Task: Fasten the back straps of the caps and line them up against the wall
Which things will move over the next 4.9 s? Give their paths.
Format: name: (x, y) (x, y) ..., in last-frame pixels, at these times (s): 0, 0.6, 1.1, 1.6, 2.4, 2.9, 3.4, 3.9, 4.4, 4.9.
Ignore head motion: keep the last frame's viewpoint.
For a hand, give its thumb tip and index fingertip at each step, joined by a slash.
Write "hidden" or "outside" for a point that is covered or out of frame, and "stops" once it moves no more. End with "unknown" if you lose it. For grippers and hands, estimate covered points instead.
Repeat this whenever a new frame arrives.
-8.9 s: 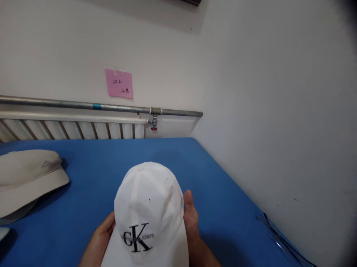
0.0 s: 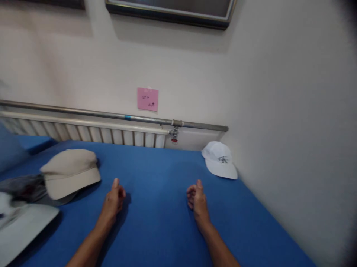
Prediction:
beige cap: (71, 172) (71, 172) (79, 165) (153, 182) (153, 189) (151, 191) (151, 201) (142, 197) (139, 222) outside
left hand: (117, 178)/(122, 194) (83, 182)/(86, 183) (88, 181)/(90, 182) (122, 191)/(127, 186) (118, 186)/(120, 181) (129, 191)/(128, 178) (128, 220)/(135, 221) (135, 234)/(147, 232) unknown

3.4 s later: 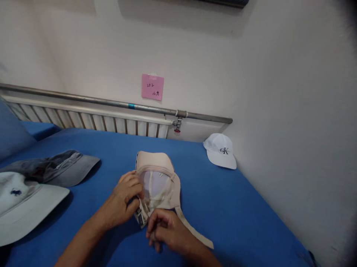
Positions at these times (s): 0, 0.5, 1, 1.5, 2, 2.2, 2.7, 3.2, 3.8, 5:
beige cap: (157, 184) (149, 180) (148, 201) (146, 236) (144, 230) (150, 225) (147, 227) (148, 225) stops
left hand: (137, 199)/(143, 201) (143, 211)/(153, 210) unknown
right hand: (153, 235)/(151, 230) (181, 196)/(179, 189) (186, 203)/(184, 185) (172, 211)/(167, 222) (186, 194)/(187, 189) (201, 183)/(198, 184) (180, 194)/(171, 200) (166, 216)/(162, 227) (161, 226)/(158, 240) (159, 225)/(163, 240)

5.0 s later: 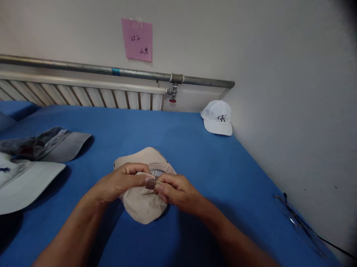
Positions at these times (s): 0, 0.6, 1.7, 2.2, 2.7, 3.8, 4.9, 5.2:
left hand: (153, 178)/(149, 183) (153, 178)/(148, 184) (156, 180)/(149, 184) (157, 181)/(150, 186) (156, 183)/(150, 187) (154, 182)/(148, 190) (151, 184)/(146, 192) (151, 185)/(146, 191)
right hand: (155, 185)/(159, 196) (158, 188)/(160, 190) (163, 187)/(160, 189) (161, 186)/(161, 187) (154, 192)/(151, 181) (157, 188)/(154, 179) (162, 189)/(155, 184) (161, 190)/(155, 184)

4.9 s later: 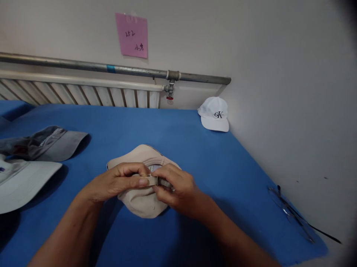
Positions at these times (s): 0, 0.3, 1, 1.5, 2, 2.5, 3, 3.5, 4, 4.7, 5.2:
left hand: (148, 179)/(143, 187) (147, 180)/(142, 187) (144, 192)/(154, 175) (145, 189)/(146, 184) (153, 185)/(157, 187) (152, 183)/(150, 189) (151, 186)/(150, 193) (147, 185)/(146, 186) (146, 184)/(154, 181) (152, 170)/(154, 172) (153, 182)/(156, 170)
right hand: (159, 184)/(152, 179) (158, 185)/(152, 179) (163, 180)/(156, 173) (161, 185)/(155, 172) (155, 193)/(157, 189) (153, 195)/(157, 191) (154, 190)/(161, 192) (161, 178)/(162, 178) (157, 183)/(148, 174) (160, 185)/(158, 186) (154, 192)/(150, 191)

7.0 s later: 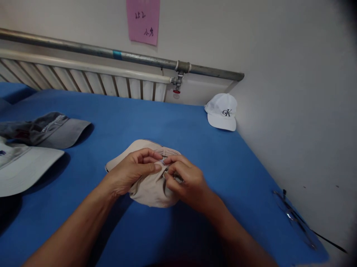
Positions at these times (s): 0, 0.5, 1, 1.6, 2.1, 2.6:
right hand: (169, 173)/(169, 179) (169, 171)/(168, 177) (167, 172)/(165, 174) (166, 173)/(167, 175) (170, 171)/(172, 177) (167, 176)/(168, 170)

